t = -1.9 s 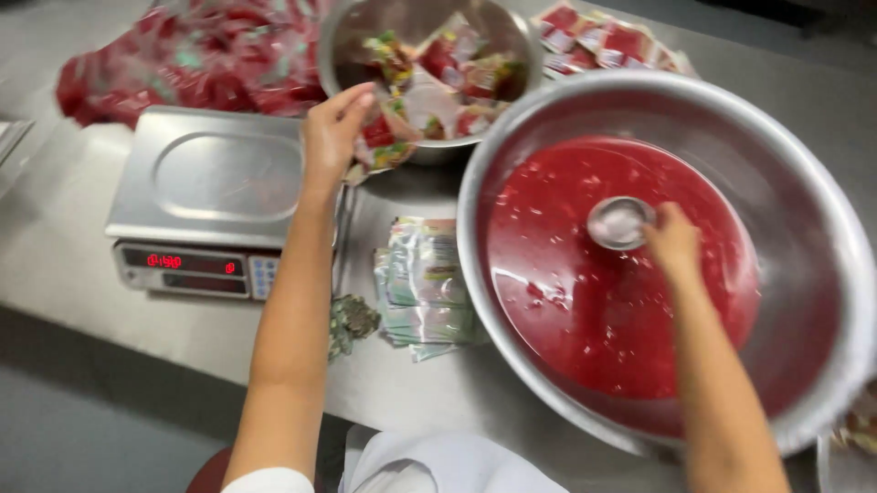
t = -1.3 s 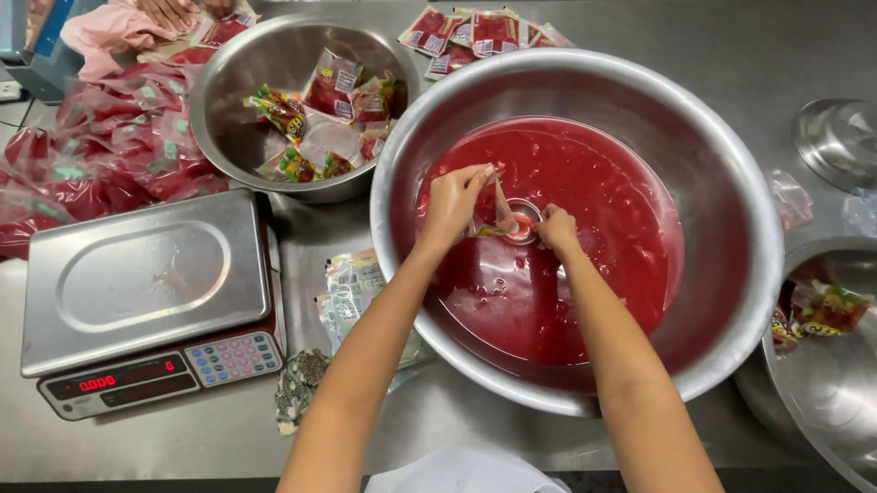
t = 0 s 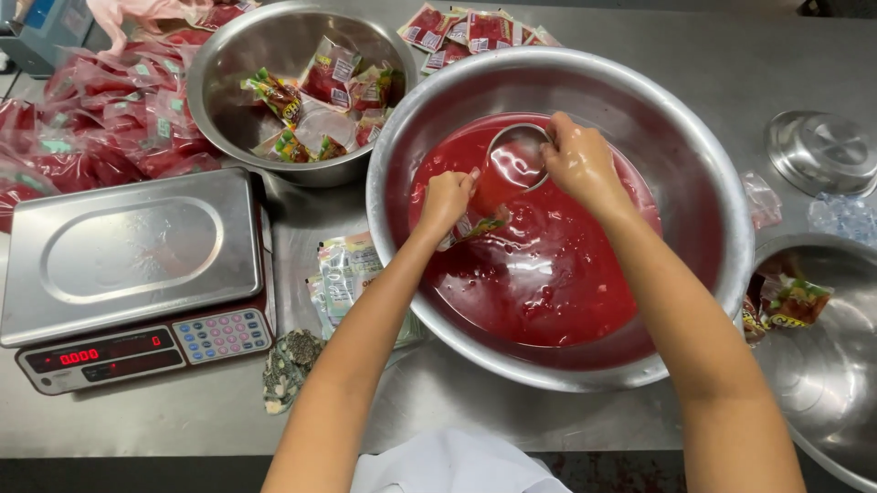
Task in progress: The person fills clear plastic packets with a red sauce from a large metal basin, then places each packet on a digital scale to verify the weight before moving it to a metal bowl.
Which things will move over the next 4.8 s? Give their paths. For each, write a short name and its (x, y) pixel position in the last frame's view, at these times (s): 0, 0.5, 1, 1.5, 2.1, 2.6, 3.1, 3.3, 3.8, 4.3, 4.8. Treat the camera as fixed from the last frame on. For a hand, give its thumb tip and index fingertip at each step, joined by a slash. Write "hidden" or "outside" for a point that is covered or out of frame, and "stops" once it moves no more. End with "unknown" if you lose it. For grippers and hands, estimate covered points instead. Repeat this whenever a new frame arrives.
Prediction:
printed clear plastic sauce packet: (473, 219) (481, 214) (492, 212) (236, 204) (157, 236) (158, 228) (153, 237) (150, 236) (173, 181) (316, 92) (320, 100)
small round metal cup: (521, 155) (553, 219) (531, 239) (506, 262) hidden hidden hidden hidden hidden hidden hidden
left hand: (476, 176)/(475, 197) (476, 182)/(480, 192) (458, 182)/(466, 179) (179, 186)/(191, 175) (108, 224)/(112, 223) (108, 225)/(109, 223) (99, 224)/(93, 216) (94, 226)/(82, 210) outside outside (0, 298)/(5, 281)
right hand: (548, 148)/(552, 143) (553, 210)/(547, 186) (523, 209)/(506, 198) (249, 205)/(234, 192) (157, 238)/(114, 174) (166, 243)/(137, 185) (153, 251)/(122, 192) (151, 247)/(124, 194) (174, 156)/(173, 160) (315, 72)/(315, 71) (375, 35)/(359, 26)

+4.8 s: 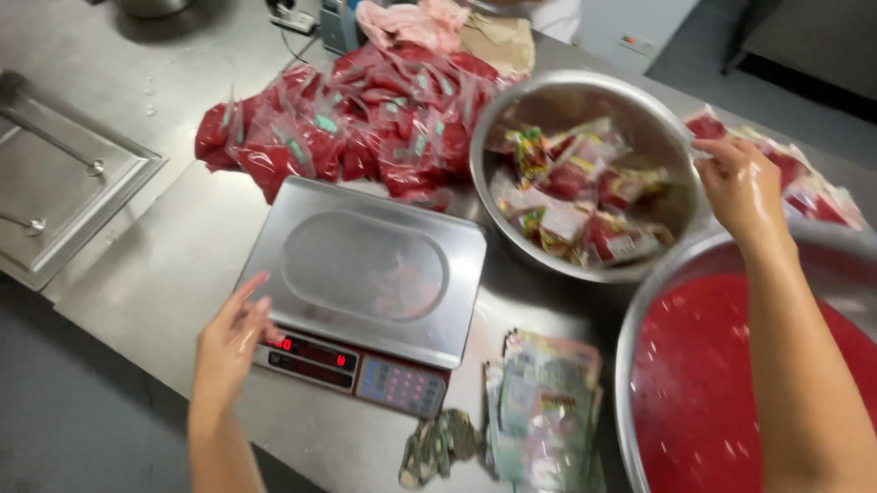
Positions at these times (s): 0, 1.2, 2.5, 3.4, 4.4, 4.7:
printed clear plastic sauce packet: hidden (533, 412) (696, 401) (804, 411) (830, 423) (762, 356)
left hand: (265, 302)/(266, 275) (535, 420)/(539, 407) (694, 422)/(694, 417) (795, 446)/(827, 409) (816, 415)/(810, 396) (777, 369)/(792, 362)
right hand: (710, 166)/(695, 148) outside (718, 479)/(721, 425) (813, 438)/(794, 420) (785, 466)/(776, 435) (754, 462)/(743, 450)

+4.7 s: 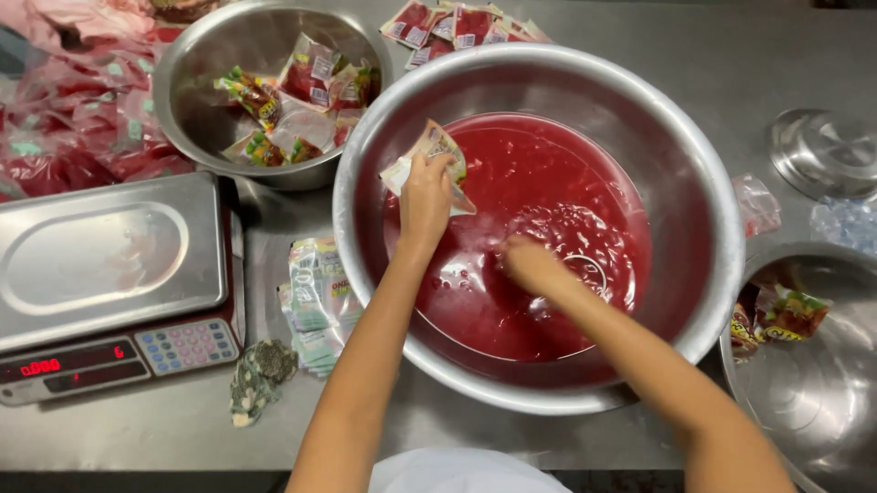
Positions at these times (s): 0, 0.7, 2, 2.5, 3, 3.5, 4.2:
printed clear plastic sauce packet: (432, 170) (435, 159) (449, 182) (454, 190) (456, 194) (457, 210) (447, 198)
red sauce-soaked food chunk: hidden hidden hidden (508, 239) (519, 220) (465, 178) hidden
left hand: (444, 174)/(455, 164) (426, 157)/(429, 130) (440, 178)/(450, 158) (440, 180)/(449, 161) (444, 175)/(450, 163) (452, 177)/(461, 169) (424, 165)/(429, 160)
right hand: (510, 261)/(507, 258) (492, 198)/(497, 199) (511, 268)/(504, 231) (519, 250)/(497, 229) (527, 236)/(509, 214) (465, 186)/(452, 150) (525, 187)/(514, 174)

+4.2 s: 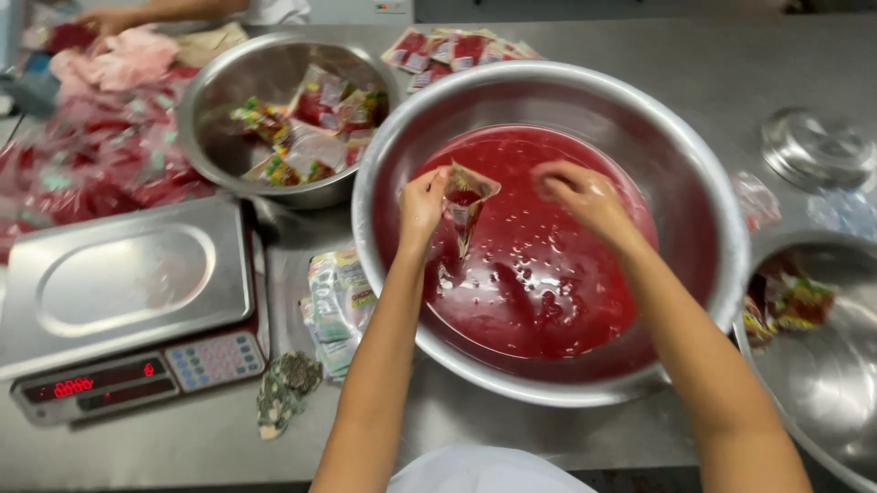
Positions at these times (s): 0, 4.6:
printed clear plastic sauce packet: (466, 203) (240, 186)
left hand: (443, 172)/(447, 168) (214, 145)/(233, 144)
right hand: (543, 185)/(531, 174) (492, 169)/(485, 160)

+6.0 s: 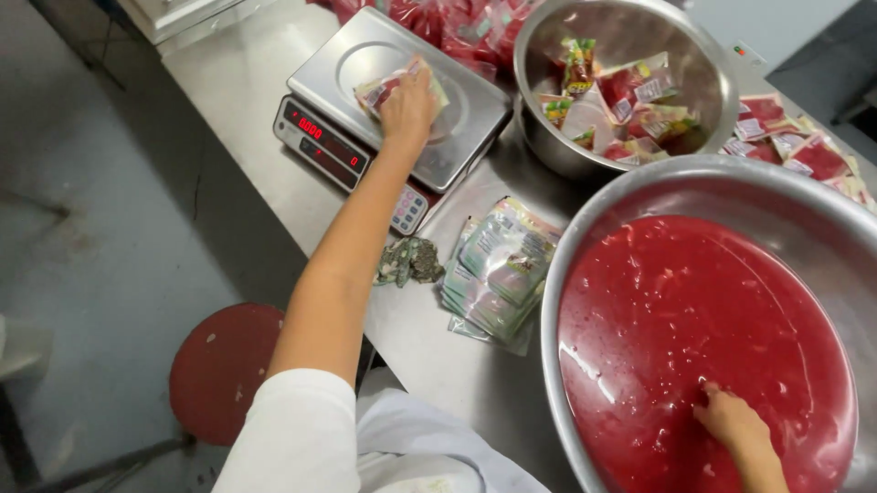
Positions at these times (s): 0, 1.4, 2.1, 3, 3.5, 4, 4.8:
printed clear plastic sauce packet: (400, 99) (479, 93) (669, 297) (685, 268) (490, 102) (423, 107) (423, 107)
small round metal cup: hidden (693, 348) (712, 357) hidden hidden hidden hidden
left hand: (431, 95)/(425, 74) (477, 53)/(490, 56) (704, 250)/(713, 252) (723, 219)/(731, 217) (488, 71)/(495, 83) (665, 222)/(659, 223) (722, 327)/(713, 333)
right hand: (702, 406)/(709, 388) (721, 359)/(731, 355) (705, 345)/(707, 335) unknown

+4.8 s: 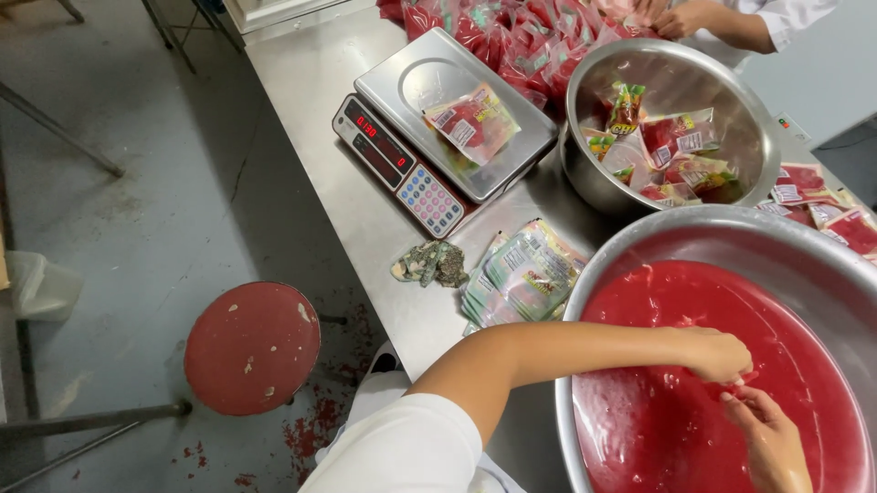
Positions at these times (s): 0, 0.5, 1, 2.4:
left hand: (739, 382)/(729, 387) (690, 231)/(697, 224) (500, 131)/(498, 106) (695, 380)/(705, 364)
right hand: (727, 397)/(725, 388) (823, 448)/(815, 444) (655, 424)/(653, 408) (660, 453)/(661, 439)

